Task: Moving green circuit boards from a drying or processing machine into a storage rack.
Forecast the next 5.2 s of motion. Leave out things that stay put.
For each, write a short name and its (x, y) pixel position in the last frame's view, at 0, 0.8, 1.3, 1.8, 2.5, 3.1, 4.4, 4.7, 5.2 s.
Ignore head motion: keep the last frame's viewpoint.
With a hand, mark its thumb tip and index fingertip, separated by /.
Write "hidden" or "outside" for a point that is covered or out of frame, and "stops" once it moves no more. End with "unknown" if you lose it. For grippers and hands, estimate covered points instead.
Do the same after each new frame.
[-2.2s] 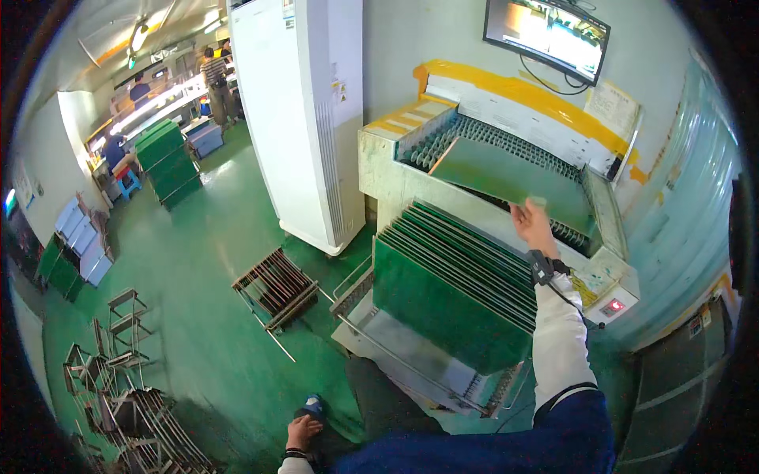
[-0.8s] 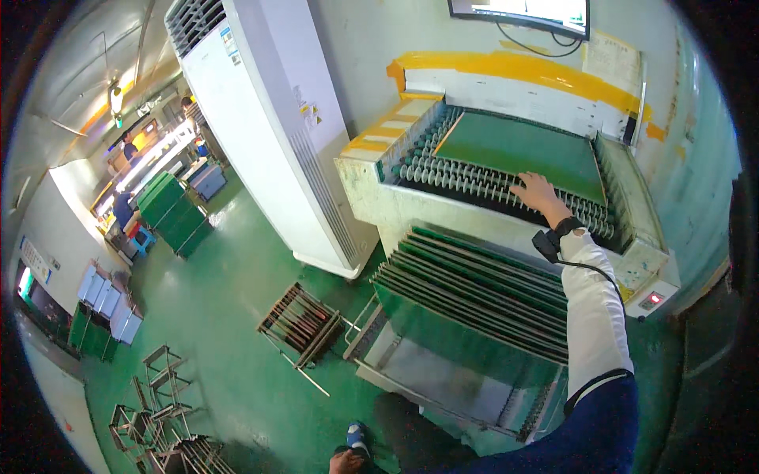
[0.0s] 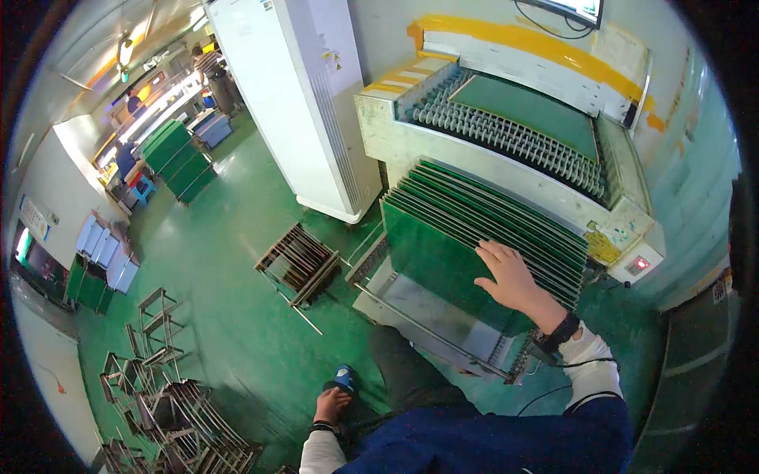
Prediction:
green circuit board: (453, 270) (451, 270) (449, 270) (448, 268) (447, 267) (446, 268) (447, 269) (446, 271) (488, 207)
right hand: (481, 283)/(483, 250) (476, 267)/(484, 258) (472, 270)/(483, 265) (473, 269)/(484, 263) (475, 266)/(484, 262) (475, 267)/(485, 262) (474, 267)/(484, 262) (474, 266)/(482, 259) (546, 189)/(548, 172)

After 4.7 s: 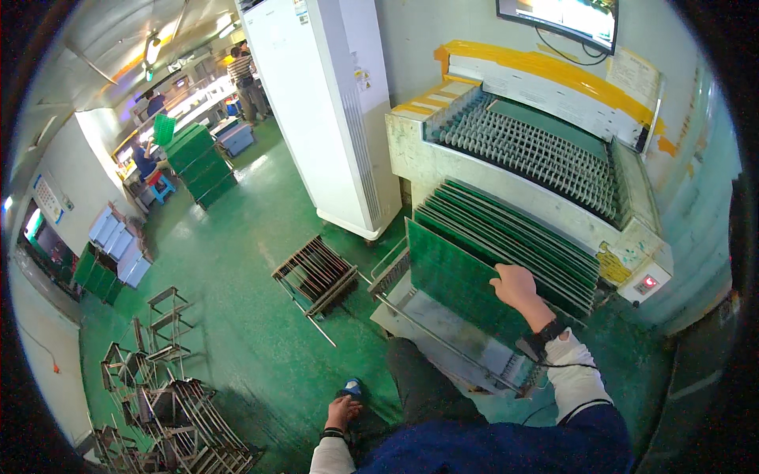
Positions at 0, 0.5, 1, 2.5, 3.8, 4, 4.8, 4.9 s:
green circuit board: (467, 283) (511, 227) (530, 149) (542, 138) (552, 139) stops
right hand: (492, 281)/(501, 274) (563, 207)/(565, 192) (568, 184)/(567, 181) (531, 172)/(522, 177) (489, 289)/(490, 265) (488, 281)/(492, 269) (487, 279)/(497, 278) (488, 279)/(498, 278)

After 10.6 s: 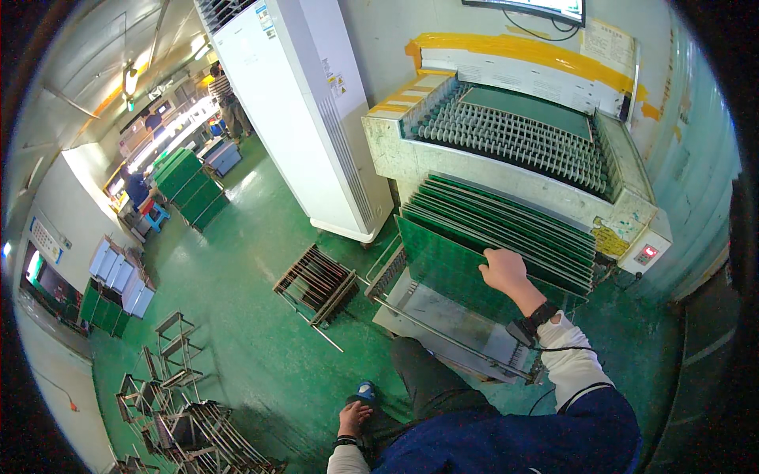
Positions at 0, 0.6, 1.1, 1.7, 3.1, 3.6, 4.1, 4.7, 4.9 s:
green circuit board: (470, 271) (478, 261) (492, 148) (533, 135) (522, 122) (512, 130) stops
right hand: (483, 268)/(492, 262) (497, 245)/(501, 232) (574, 157)/(570, 152) (538, 181)/(538, 183) (517, 168)/(508, 171) (503, 191)/(497, 198) (488, 266)/(488, 253) (485, 282)/(485, 267) (484, 282)/(484, 268)

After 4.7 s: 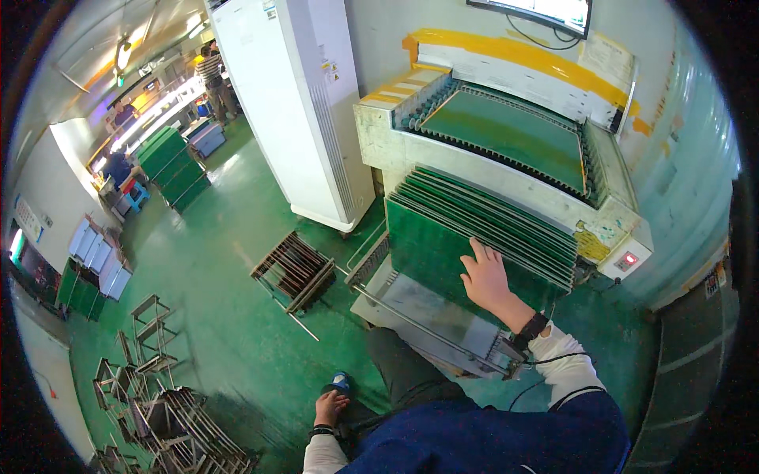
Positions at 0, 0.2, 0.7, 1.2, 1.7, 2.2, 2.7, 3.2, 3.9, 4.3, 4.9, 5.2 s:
right hand: (466, 276)/(467, 260) (465, 276)/(466, 261) (461, 263)/(464, 246) (469, 263)/(478, 258) stops

